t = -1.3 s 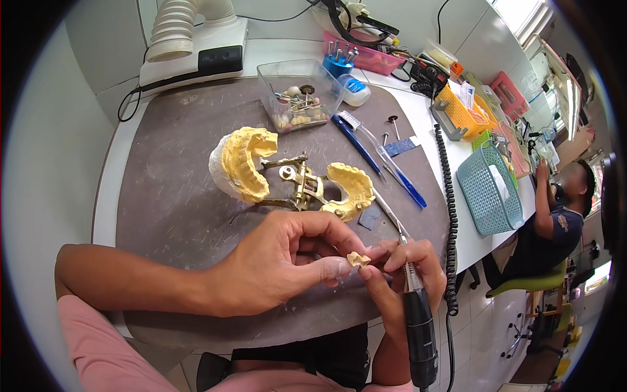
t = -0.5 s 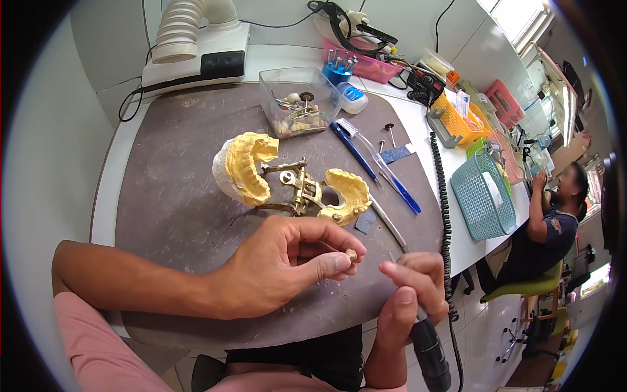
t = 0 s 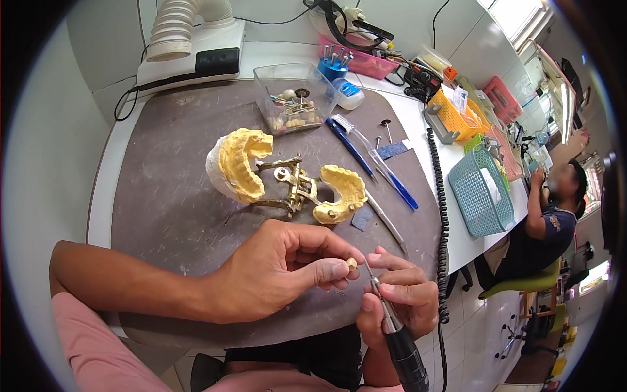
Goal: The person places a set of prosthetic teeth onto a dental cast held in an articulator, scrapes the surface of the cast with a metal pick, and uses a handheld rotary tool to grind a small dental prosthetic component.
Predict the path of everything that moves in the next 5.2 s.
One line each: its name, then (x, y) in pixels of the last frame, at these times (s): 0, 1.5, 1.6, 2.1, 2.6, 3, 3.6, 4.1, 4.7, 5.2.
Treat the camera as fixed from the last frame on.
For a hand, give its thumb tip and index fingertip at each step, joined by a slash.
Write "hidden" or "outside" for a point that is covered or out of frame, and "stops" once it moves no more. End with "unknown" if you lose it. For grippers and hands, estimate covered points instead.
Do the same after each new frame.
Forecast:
left hand: (349, 269)/(360, 261) (346, 279)/(353, 267) (344, 279)/(352, 268) (344, 280)/(353, 268) (344, 279)/(352, 267) (344, 280)/(353, 267) (342, 284)/(351, 267) (342, 284)/(351, 267) (347, 272)/(358, 265) (349, 275)/(360, 269)
right hand: (356, 290)/(387, 285) (346, 296)/(371, 296) (346, 296)/(370, 296) (344, 295)/(369, 295) (346, 295)/(369, 295) (345, 301)/(371, 294) (343, 297)/(369, 293) (344, 300)/(370, 293) (354, 293)/(381, 290) (351, 293)/(376, 290)

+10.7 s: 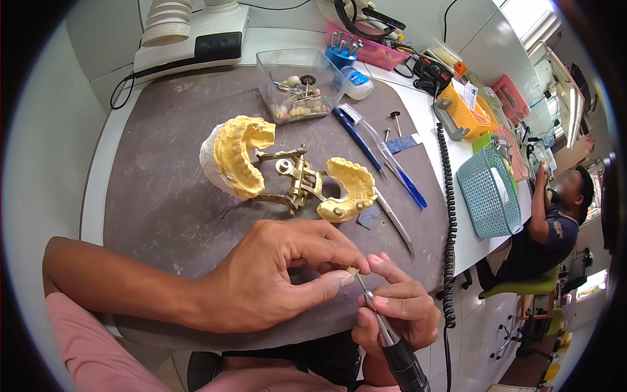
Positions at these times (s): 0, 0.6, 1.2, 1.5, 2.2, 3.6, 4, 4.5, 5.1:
black handheld rotary tool: (400, 357) (395, 357) (397, 358) (394, 357) (395, 358) (398, 356) (395, 357) (472, 328) (443, 203)
left hand: (344, 282)/(361, 269) (344, 283)/(359, 270) (344, 285)/(359, 270) (344, 283)/(359, 270) (346, 283)/(362, 268) (344, 285)/(361, 269) (343, 286)/(358, 269) (336, 278)/(344, 266) (314, 259)/(331, 257)
right hand: (349, 305)/(377, 296) (347, 300)/(373, 300) (349, 302)/(375, 298) (344, 302)/(371, 300) (345, 301)/(373, 299) (353, 307)/(380, 300) (345, 304)/(372, 299) (406, 283)/(411, 278) (427, 225)/(436, 211)

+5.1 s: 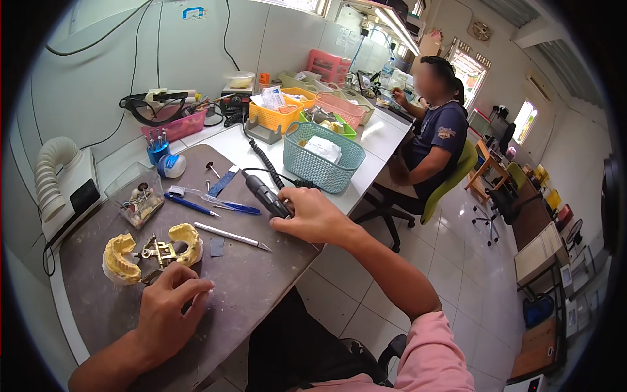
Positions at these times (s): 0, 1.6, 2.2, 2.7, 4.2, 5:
small prosthetic teeth piece: hidden hidden hidden hidden (152, 247) (176, 254)
black handheld rotary tool: (268, 199) (250, 193) stops
articulator with yellow dental casts: (157, 254) (157, 254) (157, 254) (157, 254) (178, 265) (189, 265)
left hand: (203, 296)/(208, 288) (203, 305)/(212, 295) (202, 306)/(205, 295) (211, 313)/(221, 297) (150, 249)/(148, 235) (174, 263)/(173, 246)
right hand: (275, 221)/(282, 205) (334, 263)/(334, 251) (284, 279)/(288, 272) (208, 263)/(207, 201) (200, 279)/(190, 223) (206, 276)/(198, 216)

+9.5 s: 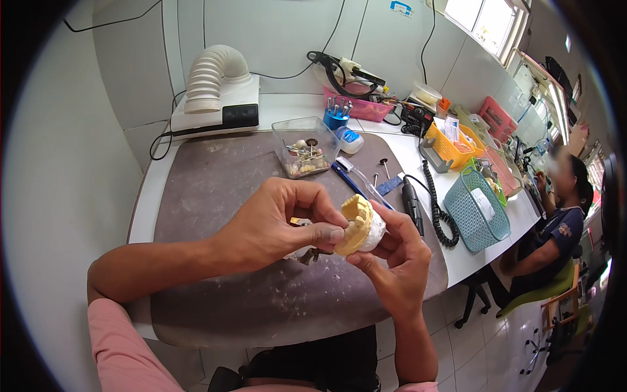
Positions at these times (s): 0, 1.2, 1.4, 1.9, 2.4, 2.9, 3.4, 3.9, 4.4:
small prosthetic teeth piece: hidden hidden hidden hidden (351, 237) (350, 218) (359, 221) (365, 236) (366, 239)
articulator with yellow dental casts: (340, 241) (326, 245) (330, 245) (337, 240) (339, 249) (341, 231) (332, 232) (326, 224) (330, 239)
left hand: (340, 237)/(335, 227) (326, 244)/(311, 228) (328, 242)/(313, 223) (337, 238)/(330, 227) (342, 242)/(337, 239) (339, 227)/(346, 207) (334, 254)/(359, 203) (332, 259)/(365, 221) (328, 274)/(347, 188)
right hand: (345, 255)/(369, 203) (327, 269)/(356, 205) (331, 266)/(358, 206) (338, 260)/(367, 210) (340, 267)/(370, 214) (345, 240)/(376, 217) (337, 252)/(381, 233) (335, 265)/(375, 242) (352, 259)/(367, 214)

